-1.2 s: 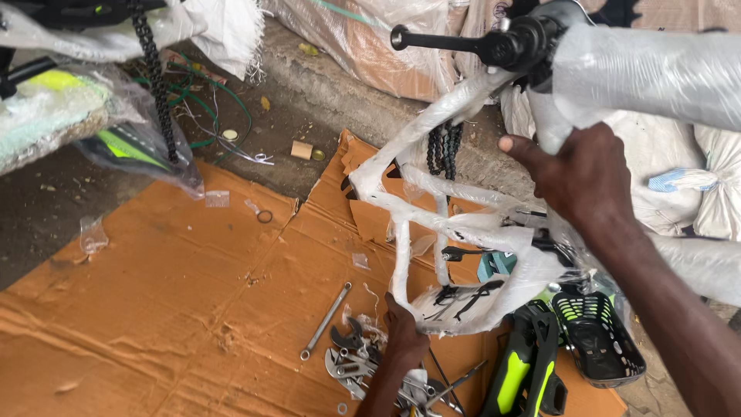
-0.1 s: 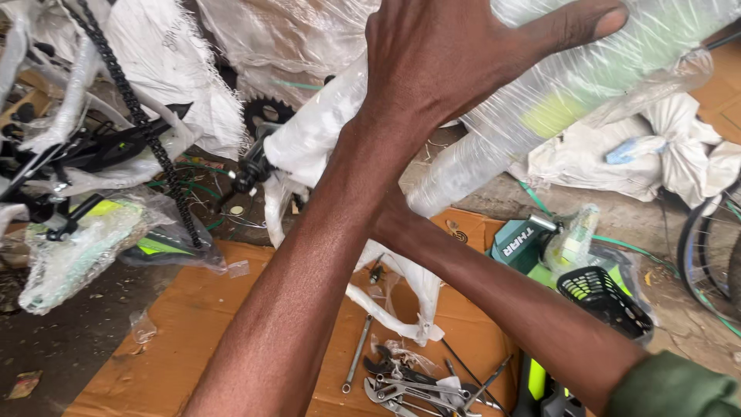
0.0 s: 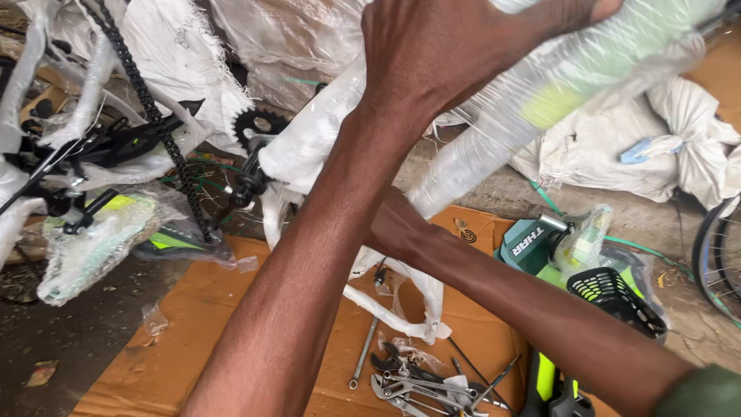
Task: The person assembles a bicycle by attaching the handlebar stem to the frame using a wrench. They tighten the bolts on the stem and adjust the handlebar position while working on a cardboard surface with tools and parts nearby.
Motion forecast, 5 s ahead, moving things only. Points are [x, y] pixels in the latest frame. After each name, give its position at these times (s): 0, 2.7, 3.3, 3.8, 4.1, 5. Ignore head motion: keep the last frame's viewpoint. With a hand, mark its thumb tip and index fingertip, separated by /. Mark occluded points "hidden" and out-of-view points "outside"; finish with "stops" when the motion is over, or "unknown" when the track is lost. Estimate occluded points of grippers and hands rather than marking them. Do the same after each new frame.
plastic-wrapped bicycle frame: [388, 156] [370, 245] [395, 248] [404, 248] [409, 250] [398, 254]
white plastic carrier cover: hidden [464, 158] [489, 165] [510, 161] [509, 167] [500, 184]
left hand: [578, 39]/outside [149, 355]/[152, 307] [433, 306]/[423, 278] [433, 203]/[420, 212] [459, 230]/[442, 213] [450, 233]/[436, 223]
right hand: [345, 222]/[355, 216] [490, 180]/[482, 161] [509, 190]/[495, 166] [513, 201]/[505, 169] [517, 229]/[532, 191] [530, 299]/[532, 297]

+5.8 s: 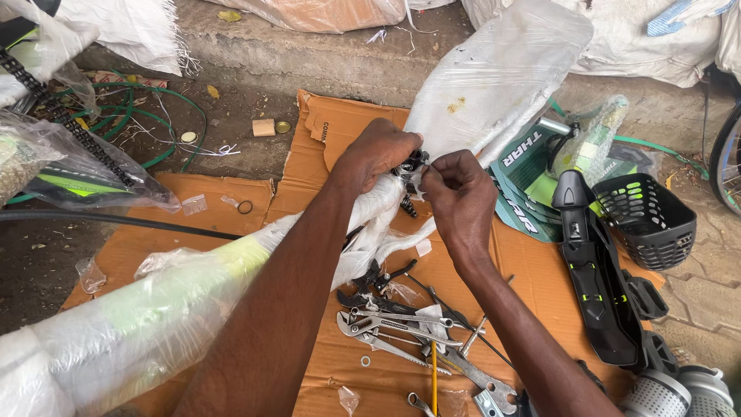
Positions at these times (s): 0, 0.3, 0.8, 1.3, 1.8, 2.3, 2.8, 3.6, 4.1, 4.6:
plastic-wrapped bicycle frame: [359, 211] [360, 202] [361, 203] [366, 200] stops
silver bolt: [417, 166] [421, 161] [425, 161] [434, 160] [432, 161] [432, 164] [430, 160] [432, 157] [434, 158] [428, 160]
left hand: [422, 139]/[412, 157] [423, 144]/[417, 158] [423, 144]/[417, 157] [426, 144]/[421, 158] [429, 145]/[422, 160] [429, 145]/[420, 152] [434, 115]/[428, 148] [429, 137]/[414, 157] stops
right hand: [429, 176]/[433, 174] [440, 172]/[437, 171] [426, 159]/[442, 161] [428, 170]/[443, 173] [440, 165]/[435, 181] [437, 170]/[447, 172] [440, 167]/[440, 169] [435, 165]/[428, 181] [446, 163]/[451, 173] [429, 170]/[449, 169]

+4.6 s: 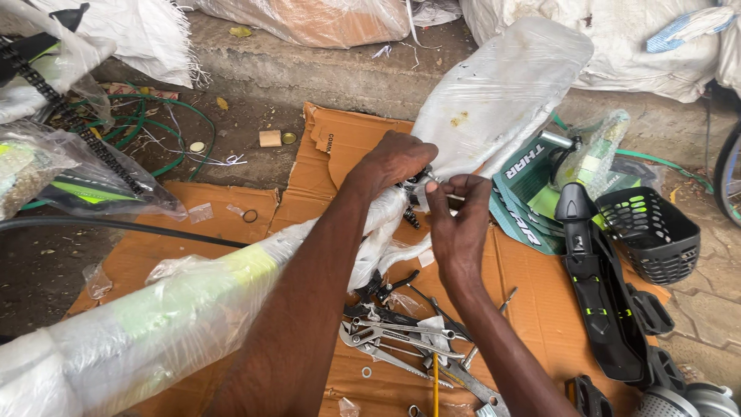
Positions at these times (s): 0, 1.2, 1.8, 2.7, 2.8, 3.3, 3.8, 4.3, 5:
right hand: [430, 184]/[451, 183] [448, 177]/[456, 188] [442, 180]/[436, 194] [432, 182]/[450, 182] [448, 180]/[452, 189] [430, 189]/[445, 189] [435, 187]/[450, 187] [427, 185]/[439, 193] [436, 185]/[448, 189]

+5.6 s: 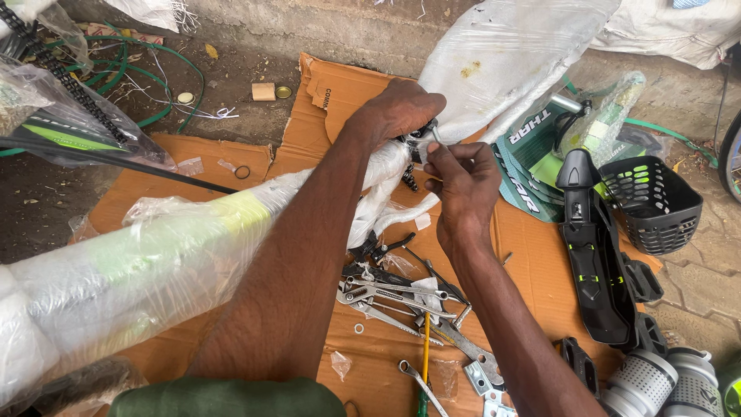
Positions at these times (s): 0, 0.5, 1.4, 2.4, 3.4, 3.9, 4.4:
plastic-wrapped bicycle frame: [375, 167] [376, 167] [378, 171] [370, 168] [375, 174] [374, 175] [377, 184]
silver bolt: [437, 137] [461, 192] [459, 164] [412, 101] [422, 123] [431, 131] [440, 138]
small silver nut: hidden [480, 124] [456, 183] [418, 226] hidden hidden [463, 152]
left hand: [435, 107]/[421, 129] [478, 127]/[480, 117] [461, 161]/[469, 141] [410, 81]/[396, 85] [427, 110]/[415, 114] [444, 147]/[428, 131] [427, 166]/[421, 144]
right hand: [435, 146]/[447, 154] [467, 183]/[462, 170] [472, 151]/[466, 149] [426, 228]/[417, 221] [454, 182]/[439, 141] [453, 179]/[444, 145] [470, 153]/[463, 143]

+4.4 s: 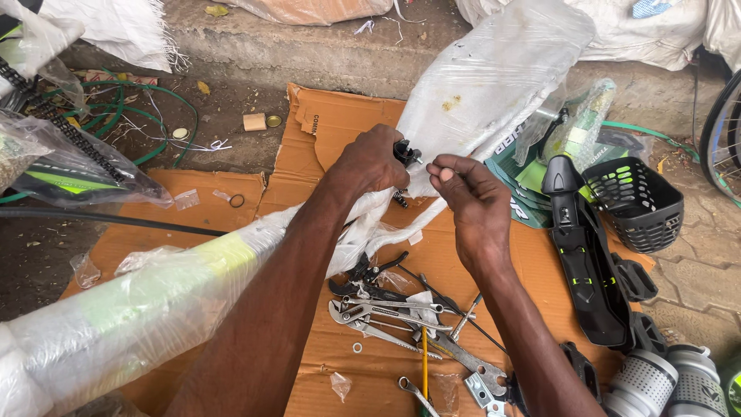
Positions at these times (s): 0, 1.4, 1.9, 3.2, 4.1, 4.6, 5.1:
small silver nut: [438, 173] [423, 159] [428, 164] [423, 158] stops
right hand: [443, 173]/[437, 163] [425, 161]/[428, 152] [425, 173]/[431, 154] [420, 167]/[428, 161] [434, 151]/[439, 158] [439, 185]/[437, 157] [423, 174]/[433, 156]

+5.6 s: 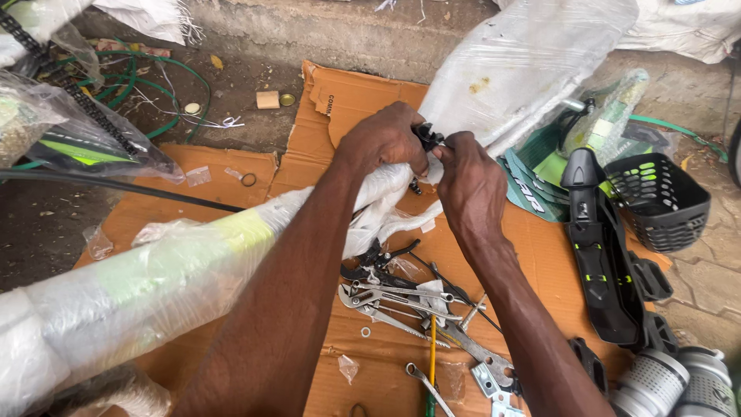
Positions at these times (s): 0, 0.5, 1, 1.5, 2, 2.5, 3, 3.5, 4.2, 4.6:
strip of clear tape: hidden [416, 175] [416, 192] [383, 265] [354, 331] stops
white plastic carrier cover: [527, 60] [527, 60] [528, 69] [514, 77] [509, 60] [522, 63] [523, 68] [523, 67] [523, 52] [538, 49]
left hand: [421, 181]/[421, 158] [459, 143]/[417, 138] [453, 137]/[421, 138] [454, 136]/[418, 145] [401, 117]/[407, 107] [433, 90]/[413, 95] [413, 140]/[421, 126] [428, 69]/[426, 96] [442, 103]/[425, 119] [423, 110]/[426, 129]
right hand: [440, 149]/[452, 154] [408, 186]/[426, 181] [418, 212]/[427, 231] [394, 332]/[393, 330] [455, 172]/[466, 136] [446, 175]/[453, 172] [450, 171]/[460, 176] [457, 163]/[450, 159] [485, 88]/[497, 73] [430, 140]/[424, 107]

